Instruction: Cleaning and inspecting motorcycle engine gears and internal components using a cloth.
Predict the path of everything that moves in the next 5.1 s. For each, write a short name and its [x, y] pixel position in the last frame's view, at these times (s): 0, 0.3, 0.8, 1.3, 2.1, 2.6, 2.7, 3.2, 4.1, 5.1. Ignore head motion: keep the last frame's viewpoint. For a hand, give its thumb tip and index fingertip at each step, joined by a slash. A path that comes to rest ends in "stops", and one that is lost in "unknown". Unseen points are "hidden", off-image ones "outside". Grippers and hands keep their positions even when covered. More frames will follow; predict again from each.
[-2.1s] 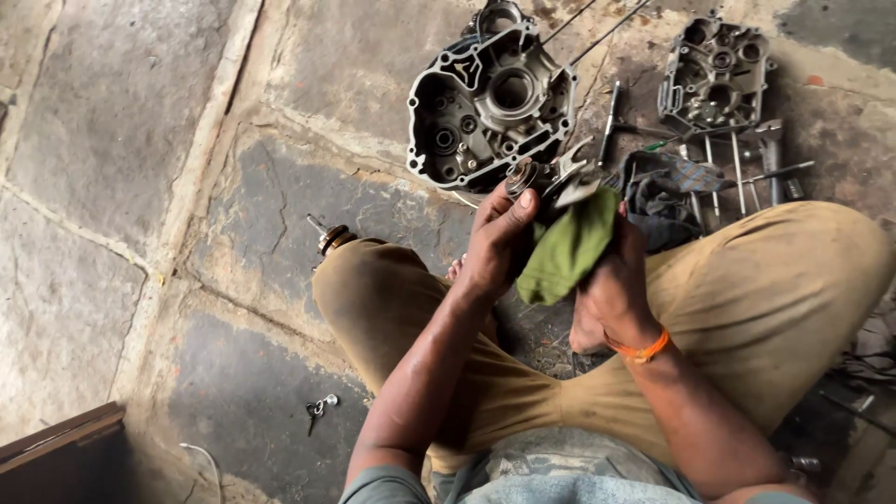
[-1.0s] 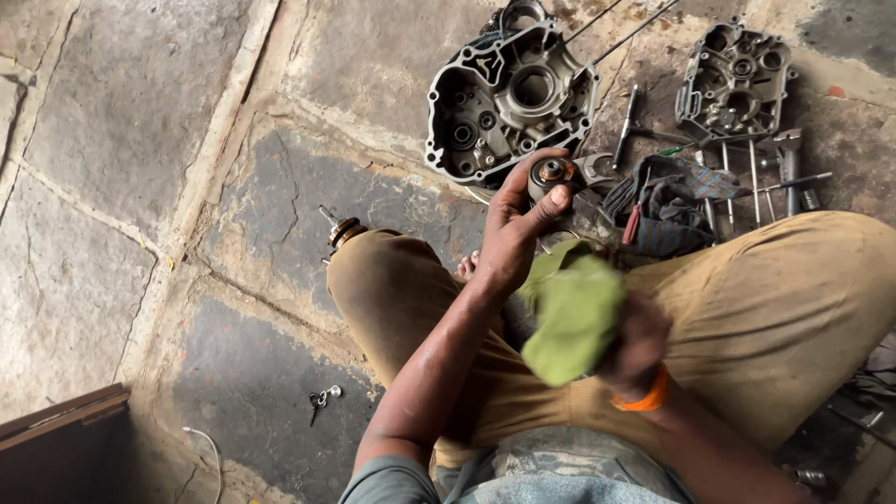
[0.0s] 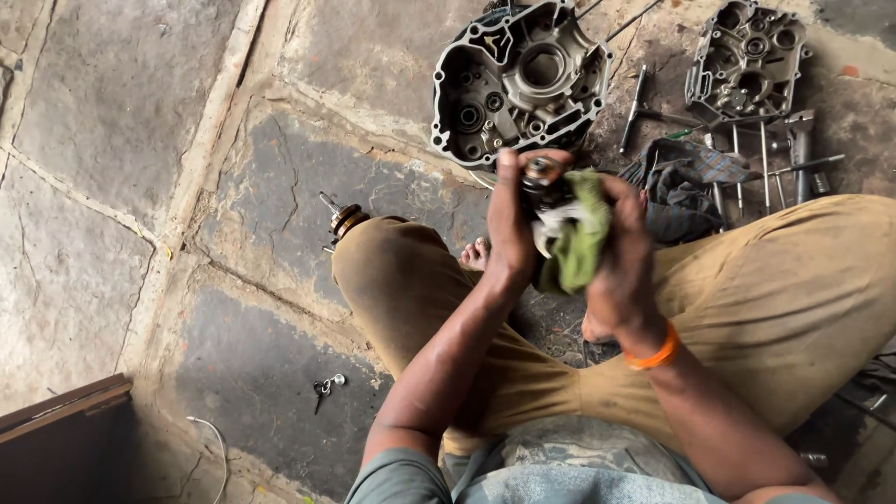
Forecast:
green cloth: [582, 231] [567, 238] [574, 240] [603, 261] [640, 226] [596, 236] [605, 242] [640, 251] [600, 243] [609, 303]
metal gear shift drum with forks: [546, 193] [540, 203] [544, 223] [568, 243] [559, 224] [559, 234] [558, 228] [577, 241] [564, 258] [569, 230]
left hand: [505, 157]/[562, 159] [493, 153]/[559, 169] [522, 164]/[580, 167] [565, 175]/[605, 176] [523, 150]/[599, 219] [563, 164]/[594, 208] [559, 166]/[593, 212] [570, 181]/[598, 230] [562, 200]/[585, 226] [531, 176]/[581, 197]
right hand: [585, 217]/[583, 188] [584, 239]/[573, 192] [576, 217]/[573, 167] [590, 244]/[583, 192] [677, 191]/[637, 174] [595, 245]/[588, 214] [609, 260]/[600, 223] [664, 217]/[645, 205] [615, 202]/[610, 202] [622, 273]/[614, 259]

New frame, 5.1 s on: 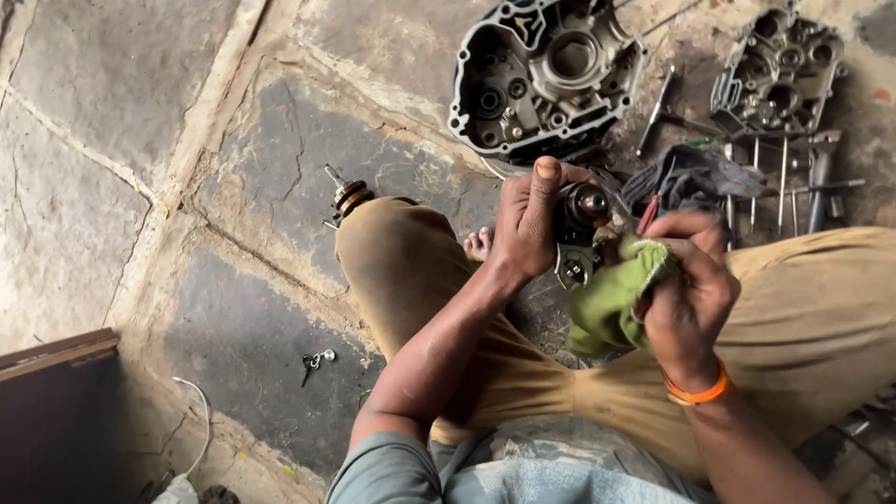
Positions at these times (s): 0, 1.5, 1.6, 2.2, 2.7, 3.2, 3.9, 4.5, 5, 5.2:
green cloth: [616, 297] [573, 258] [586, 255] [595, 239] [648, 236] [543, 243] [544, 188] [556, 171] [516, 151] [547, 174]
metal gear shift drum with forks: [580, 220] [593, 225] [580, 224] [582, 222] [539, 209] [533, 191] [512, 181] [512, 186] [561, 186] [626, 166]
left hand: [544, 161]/[593, 186] [597, 182]/[611, 215] [594, 175]/[611, 213] [593, 179]/[608, 219] [507, 138]/[568, 184] [495, 138]/[560, 161] [484, 132]/[548, 145] [466, 139]/[549, 142] [495, 162]/[556, 154] [494, 157]/[531, 146]
right hand: [632, 267]/[624, 252] [546, 321]/[547, 245] [560, 308]/[567, 243] [555, 289]/[561, 243] [760, 250]/[768, 227] [571, 188]/[554, 158] [536, 225]/[554, 178] [580, 207]/[563, 196] [546, 212]/[568, 156] [636, 184]/[629, 140]

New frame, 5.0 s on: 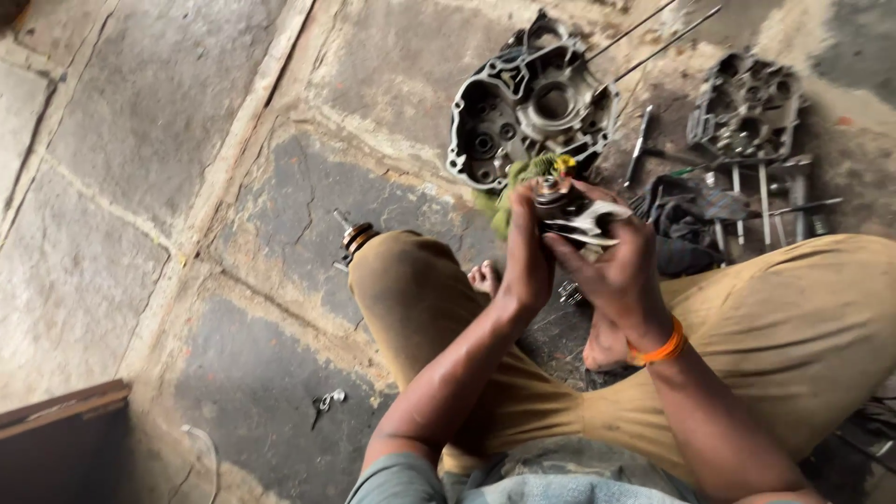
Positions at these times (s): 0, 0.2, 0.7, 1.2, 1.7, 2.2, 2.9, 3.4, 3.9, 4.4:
green cloth: [525, 179] [554, 198] [625, 204] [591, 205] [568, 210] [602, 143] [619, 132] [557, 145] [613, 173] [628, 167]
metal gear shift drum with forks: [567, 210] [626, 192] [624, 219] [622, 247] [624, 188] [646, 151] [660, 137] [607, 192] [640, 192] [666, 157]
left hand: [506, 188]/[561, 182] [506, 182]/[540, 174] [626, 214]/[607, 157] [571, 188]/[578, 168] [562, 186]/[569, 165] [591, 100]/[603, 97] [608, 123]/[607, 102] [553, 108]/[544, 127] [599, 128]/[595, 131] [623, 181]/[624, 136]
right hand: [553, 233]/[573, 183] [635, 208]/[627, 170] [652, 215]/[622, 200] [604, 247]/[637, 177] [612, 206]/[625, 166] [618, 180]/[648, 123] [625, 153]/[644, 107] [589, 205]/[610, 166] [609, 205]/[627, 167] [620, 177]/[664, 111]

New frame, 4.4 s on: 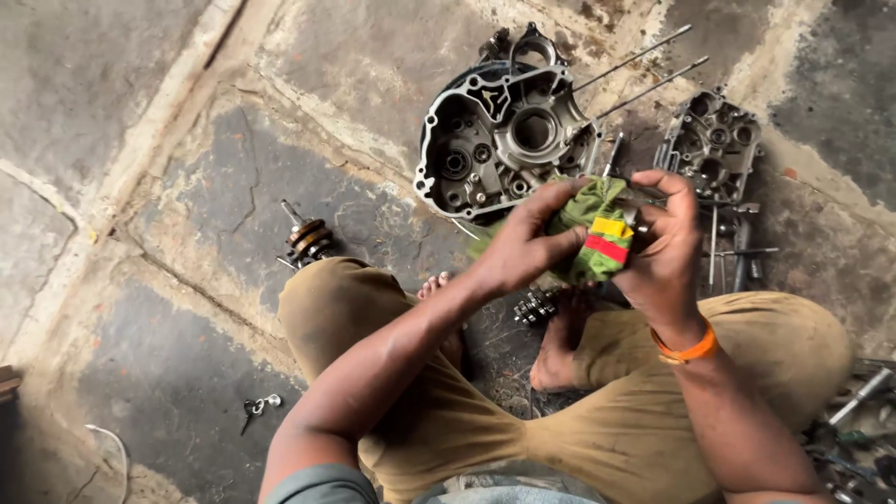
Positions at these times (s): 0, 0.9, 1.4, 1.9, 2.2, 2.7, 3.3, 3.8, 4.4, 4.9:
green cloth: [594, 224] [590, 215] [578, 231] [554, 250] [608, 239] [539, 244] [596, 232] [573, 228] [579, 217] [591, 238]
metal gear shift drum with forks: [633, 227] [608, 261] [584, 264] [572, 263] [586, 264] [612, 264] [621, 268] [608, 266] [646, 236] [651, 238]
left hand: [587, 239]/[593, 190] [582, 191]/[576, 168] [578, 184]/[568, 168] [582, 188]/[567, 187] [601, 207]/[590, 190] [571, 168]/[554, 172] [583, 203]/[592, 184] [574, 194]/[573, 199] [567, 228]/[584, 198] [590, 218]/[600, 182]
right hand: [585, 239]/[637, 177] [570, 253]/[619, 188] [561, 259]/[614, 179] [560, 265]/[600, 197] [581, 239]/[625, 166] [589, 278]/[669, 206] [596, 277]/[618, 232] [578, 273]/[602, 235] [644, 266]/[626, 225] [614, 269]/[634, 214]

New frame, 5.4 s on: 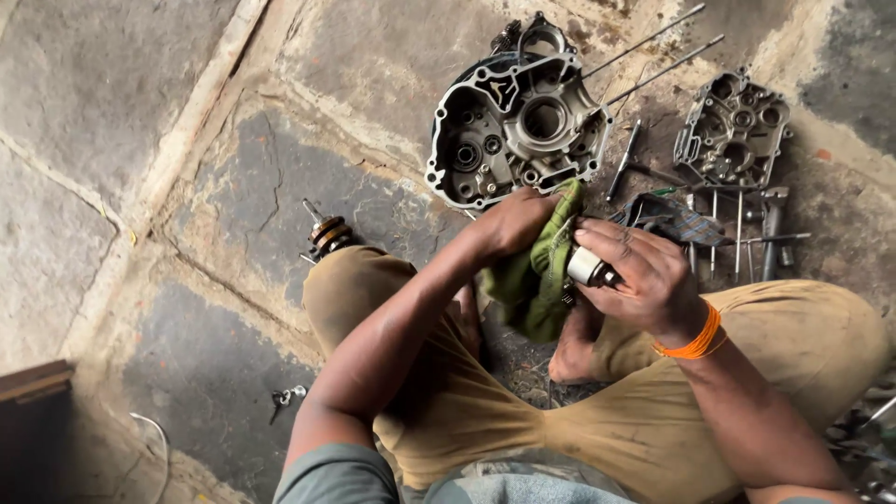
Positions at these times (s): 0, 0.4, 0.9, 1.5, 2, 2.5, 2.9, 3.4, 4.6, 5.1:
green cloth: [539, 273] [490, 244] [573, 288] [586, 282] [740, 209] [575, 283] [583, 278] [564, 290] [560, 293] [699, 260]
metal gear shift drum with forks: [591, 266] [645, 223] [617, 228] [563, 189] [559, 204] hidden hidden hidden hidden [585, 262]
left hand: [564, 192]/[547, 225] [576, 320]/[579, 315] [593, 261]/[598, 219] [519, 165]/[579, 185] [525, 179]/[564, 203] [562, 205]/[561, 234] [574, 226]/[562, 239] [572, 228]/[566, 233] [567, 226]/[559, 228] [560, 226]/[546, 234]
right hand: [579, 268]/[586, 232] [627, 253]/[643, 199] [597, 264]/[627, 191] [613, 259]/[598, 231] [772, 196]/[774, 189] [593, 272]/[593, 236] [599, 252]/[586, 222] [587, 276]/[577, 230] [581, 265]/[564, 235] [815, 262]/[788, 221]

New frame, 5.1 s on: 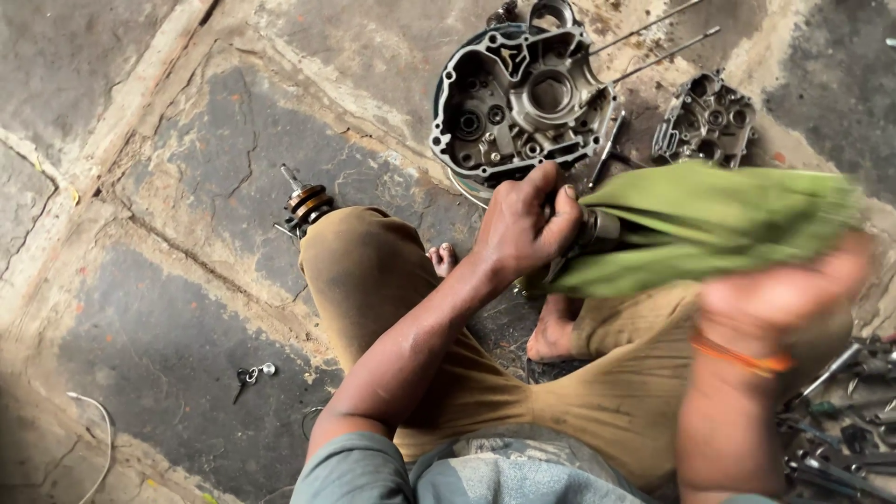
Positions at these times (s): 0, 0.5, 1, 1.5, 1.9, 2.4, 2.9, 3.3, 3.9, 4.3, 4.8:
green cloth: [707, 224] [653, 227] [629, 218] [630, 215] [613, 210] [681, 231] [722, 251] [623, 241] [607, 245] [613, 242] [624, 234]
metal gear shift drum with forks: [594, 228] [591, 232] [582, 219] [586, 222] [608, 246] [591, 227] [574, 198] [582, 209] [575, 231] [574, 214] [572, 213]
left hand: [570, 192]/[554, 201] [570, 180]/[559, 202] [609, 254]/[605, 205] [612, 254]/[600, 197] [612, 279]/[616, 216] [602, 264]/[603, 203] [599, 227]/[584, 185] [568, 188]/[583, 215] [579, 201]/[593, 216] [588, 207]/[593, 192] [554, 177]/[581, 220]
right hand: [814, 225]/[788, 188] [691, 238]/[688, 220] [631, 227]/[631, 201] [632, 227]/[630, 193] [649, 189]/[634, 182] [719, 225]/[711, 213] [821, 218]/[809, 203] [675, 244]/[682, 222] [582, 272]/[619, 228] [587, 263]/[631, 227] [627, 252]/[648, 216]

